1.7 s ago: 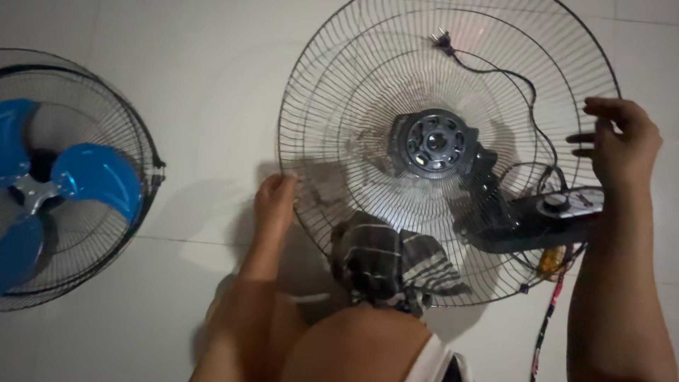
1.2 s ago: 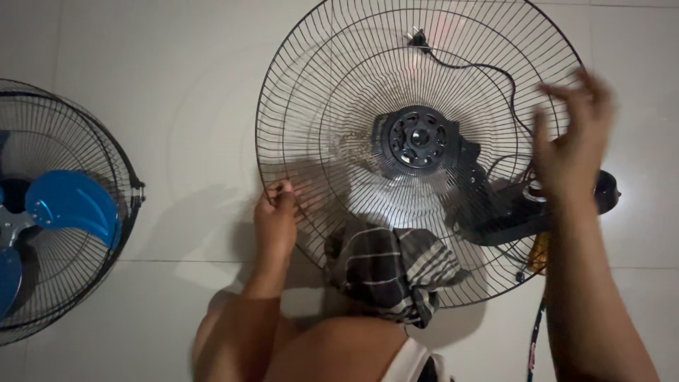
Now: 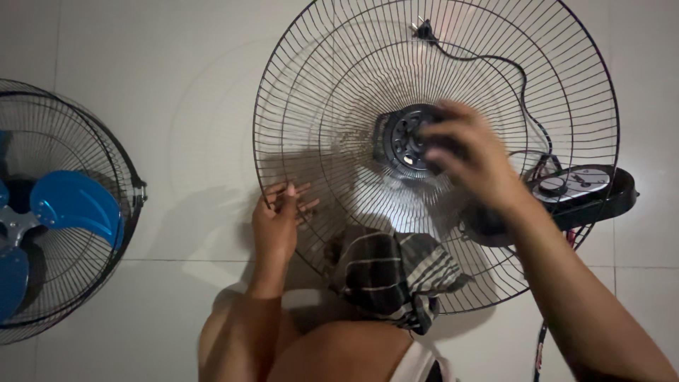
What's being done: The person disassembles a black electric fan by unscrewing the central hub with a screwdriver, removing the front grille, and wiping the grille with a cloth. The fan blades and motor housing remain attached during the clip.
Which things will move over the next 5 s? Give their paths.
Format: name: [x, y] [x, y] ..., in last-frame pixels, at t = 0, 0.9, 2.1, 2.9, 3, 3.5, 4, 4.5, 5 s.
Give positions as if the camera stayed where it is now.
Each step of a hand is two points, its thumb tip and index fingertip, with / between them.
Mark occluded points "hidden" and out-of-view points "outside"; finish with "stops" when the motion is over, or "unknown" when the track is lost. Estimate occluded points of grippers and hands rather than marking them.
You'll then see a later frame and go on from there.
black electric fan with wire grille: [416, 140] [422, 143] [414, 161] [418, 159] [418, 160] [416, 156] [414, 157] [414, 155] [420, 156]
left hand: [290, 186]/[294, 184] [292, 193]/[293, 190] [293, 205]/[299, 204] [294, 109]/[246, 88] [286, 92]/[258, 91] [269, 72]/[273, 93] [261, 68]/[278, 96] [263, 70]/[277, 100] [275, 73]/[282, 98]
right hand: [432, 156]/[430, 132] [461, 150]/[465, 139] [454, 159]/[469, 154] [459, 155]/[469, 148] [459, 154]/[469, 147] [459, 148]/[468, 141] [483, 182]/[489, 180] [479, 181]/[478, 176] [430, 173]/[440, 155]

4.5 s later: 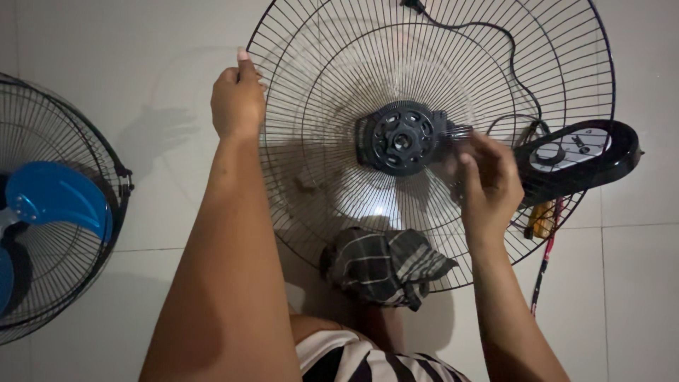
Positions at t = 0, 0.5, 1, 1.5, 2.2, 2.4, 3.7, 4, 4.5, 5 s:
amber-handled screwdriver: [542, 218] [542, 218] [542, 218] [540, 205] [572, 240] [580, 213] [458, 153] [455, 157] [450, 153] [444, 150]
left hand: [242, 49]/[258, 82] [255, 53]/[263, 81] [264, 67]/[224, 54] [276, 84]/[229, 27] [284, 83]/[238, 28] [284, 84]/[239, 30] [285, 82]/[244, 29] [284, 84]/[247, 30] stops
right hand: [465, 163]/[465, 158] [418, 155]/[428, 136] [472, 184]/[473, 178] [535, 222]/[547, 211] [558, 245]/[551, 240] [575, 230]/[588, 218] [453, 166]/[465, 133] [456, 163]/[478, 140] [446, 145]/[478, 130] [468, 152]/[454, 137]

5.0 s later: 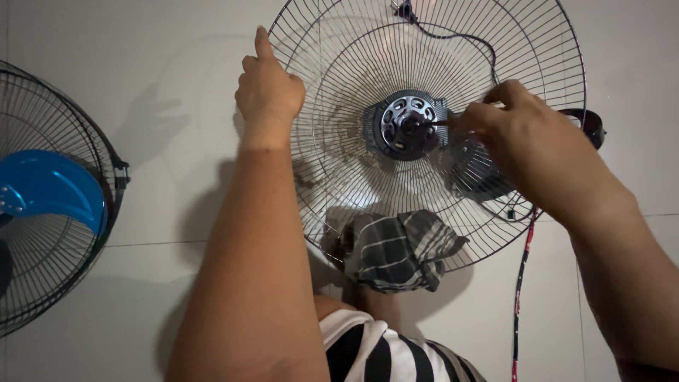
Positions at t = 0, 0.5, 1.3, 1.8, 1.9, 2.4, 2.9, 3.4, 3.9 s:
right hand: [473, 134]/[460, 121] [456, 138]/[478, 106] [455, 122]/[467, 100] [448, 137]/[465, 112] [452, 136]/[466, 108] [452, 140]/[475, 107] [460, 133]/[467, 95] [450, 130]/[470, 98] [456, 121]/[471, 91]

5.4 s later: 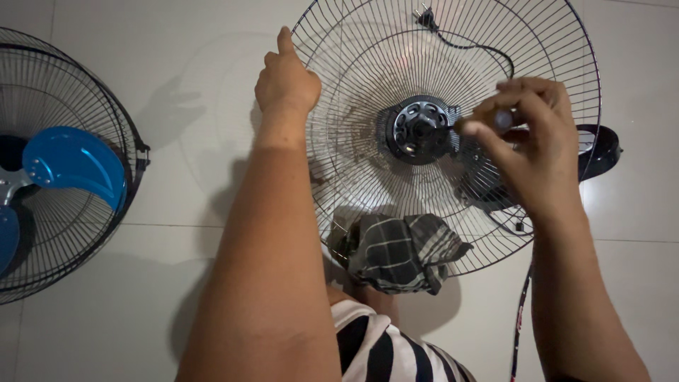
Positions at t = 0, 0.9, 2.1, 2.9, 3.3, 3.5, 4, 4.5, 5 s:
amber-handled screwdriver: [474, 122] [482, 118] [475, 119] [479, 116] [488, 118] [489, 113] [489, 117] [490, 117] [500, 116]
right hand: [468, 129]/[485, 106] [486, 118]/[508, 93] [486, 134]/[500, 89] [476, 120]/[512, 94] [502, 119]/[536, 90] [491, 115]/[530, 94] [497, 113]/[528, 96] [510, 122]/[540, 96] [525, 112]/[548, 86]

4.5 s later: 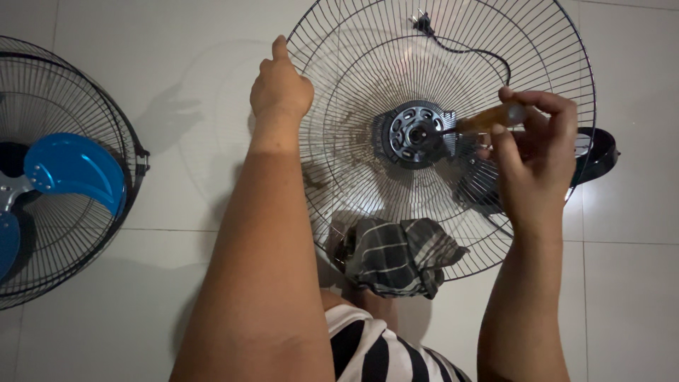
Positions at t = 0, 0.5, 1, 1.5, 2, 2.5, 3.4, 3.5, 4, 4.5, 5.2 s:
amber-handled screwdriver: [481, 123] [490, 123] [548, 138] [501, 131] [484, 129] [479, 129] [482, 128] stops
right hand: [501, 129]/[529, 104] [514, 119]/[536, 94] [601, 124]/[619, 113] [535, 122]/[557, 118] [504, 127]/[525, 115] [490, 124]/[512, 115] [503, 124]/[523, 115] [502, 124]/[522, 113] [502, 121]/[524, 109] [499, 123]/[520, 109] [503, 125]/[526, 115]

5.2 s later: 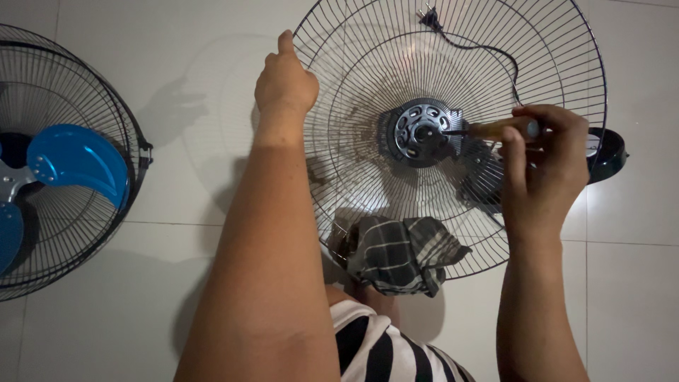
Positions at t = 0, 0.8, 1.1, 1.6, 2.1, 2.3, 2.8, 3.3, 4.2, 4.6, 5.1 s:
amber-handled screwdriver: [491, 131] [490, 131] [556, 157] [502, 132] [492, 127] [492, 126] [493, 126] [494, 128] [482, 131] [540, 141] [470, 130]
right hand: [510, 127]/[534, 117] [512, 121]/[536, 107] [597, 155]/[634, 142] [529, 124]/[560, 115] [514, 117]/[546, 108] [513, 116]/[545, 111] [512, 116]/[544, 110] [513, 121]/[545, 113] [495, 125]/[518, 114] [574, 139]/[610, 130] [497, 119]/[531, 106]

